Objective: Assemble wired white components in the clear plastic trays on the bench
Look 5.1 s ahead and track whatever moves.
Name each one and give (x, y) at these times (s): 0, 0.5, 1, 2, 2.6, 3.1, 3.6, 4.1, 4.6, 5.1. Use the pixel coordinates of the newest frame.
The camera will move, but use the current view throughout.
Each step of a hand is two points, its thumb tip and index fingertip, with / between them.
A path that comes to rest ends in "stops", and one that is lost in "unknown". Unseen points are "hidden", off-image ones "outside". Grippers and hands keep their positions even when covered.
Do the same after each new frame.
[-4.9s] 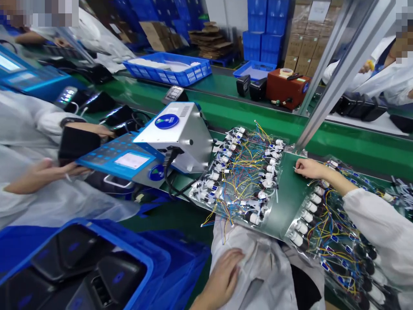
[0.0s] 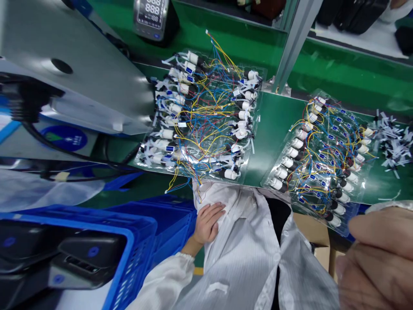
clear plastic tray of wired white components: (325, 162) (325, 162) (325, 162) (325, 162) (325, 162) (325, 162) (327, 169) (316, 166) (309, 153) (309, 150)

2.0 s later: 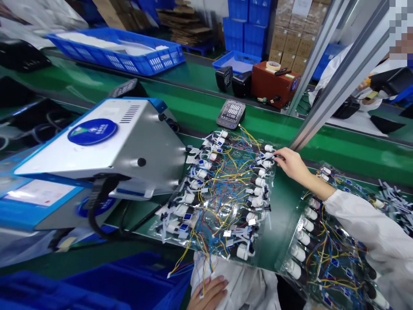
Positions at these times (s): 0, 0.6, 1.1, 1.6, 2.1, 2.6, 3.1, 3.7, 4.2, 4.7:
clear plastic tray of wired white components: (332, 245) (332, 245) (332, 245) (337, 244) (327, 240) (322, 227) stops
right hand: (276, 158)/(273, 156) (280, 163)/(274, 157) (406, 241)/(388, 240) outside outside (377, 301)/(372, 288) outside outside outside outside

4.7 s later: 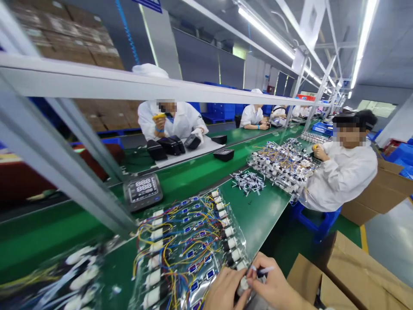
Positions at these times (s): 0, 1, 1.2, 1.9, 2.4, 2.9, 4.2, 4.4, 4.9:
small white tube with black connector: (263, 271) (258, 271) (256, 265) (256, 268) (260, 263) stops
small white tube with black connector: hidden hidden hidden hidden hidden (248, 191) (253, 242) stops
right hand: (248, 286)/(252, 280) (244, 277)/(253, 282) (244, 276)/(252, 277) (245, 277)/(251, 280) (261, 235)/(259, 230) (247, 192)/(252, 196) (238, 248)/(243, 247) stops

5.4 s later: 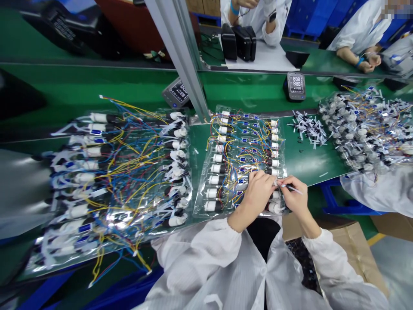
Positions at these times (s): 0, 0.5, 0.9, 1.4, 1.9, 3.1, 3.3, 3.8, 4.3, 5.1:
small white tube with black connector: hidden hidden hidden (315, 148) (313, 163) (287, 197) (289, 198) stops
left hand: (278, 186)/(277, 183) (277, 187)/(277, 182) (279, 191)/(280, 183) (282, 207)/(282, 198) (276, 200)/(283, 197) (276, 201)/(279, 191) (276, 201)/(278, 191) (276, 200)/(278, 193) stops
right hand: (279, 183)/(281, 187) (279, 183)/(281, 185) (287, 185)/(285, 172) (313, 152)/(315, 155) (307, 166)/(312, 166) (282, 197)/(279, 197) (282, 196)/(281, 196) (281, 195)/(283, 199) stops

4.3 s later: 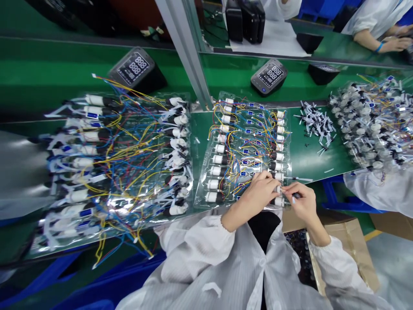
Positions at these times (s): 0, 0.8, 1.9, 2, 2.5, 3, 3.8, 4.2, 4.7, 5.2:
small white tube with black connector: (294, 195) (294, 195) (299, 185) stops
small white tube with black connector: hidden hidden (322, 153) (319, 159) (308, 156) (302, 164) (298, 168) stops
left hand: (280, 195)/(282, 188) (281, 196)/(282, 189) (280, 171)/(284, 166) stops
right hand: (284, 192)/(285, 196) (286, 191)/(284, 195) (324, 146)/(323, 147) (320, 151)/(319, 151) (316, 160)/(313, 160) (288, 164)/(294, 165) (286, 165)/(293, 168) (284, 165)/(292, 168) (284, 165)/(288, 168) (285, 169)/(288, 169)

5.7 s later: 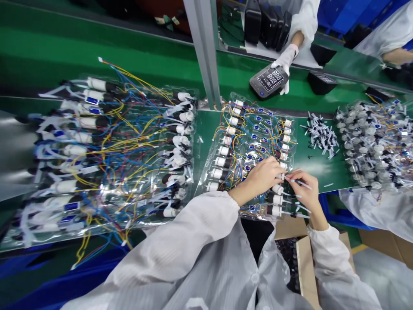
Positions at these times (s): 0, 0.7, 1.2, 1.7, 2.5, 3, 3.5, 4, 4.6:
small white tube with black connector: hidden hidden (338, 154) (319, 164) (300, 170) stops
left hand: (282, 180)/(285, 175) (293, 183)/(286, 172) (289, 177)/(285, 169) (286, 173)/(288, 167) stops
right hand: (286, 179)/(290, 182) (305, 180)/(305, 170) (339, 159)/(334, 155) (308, 164)/(311, 164) (291, 166)/(296, 169) (289, 166)/(294, 171) (290, 166)/(294, 167) (291, 169)/(290, 169) (288, 167)/(292, 168)

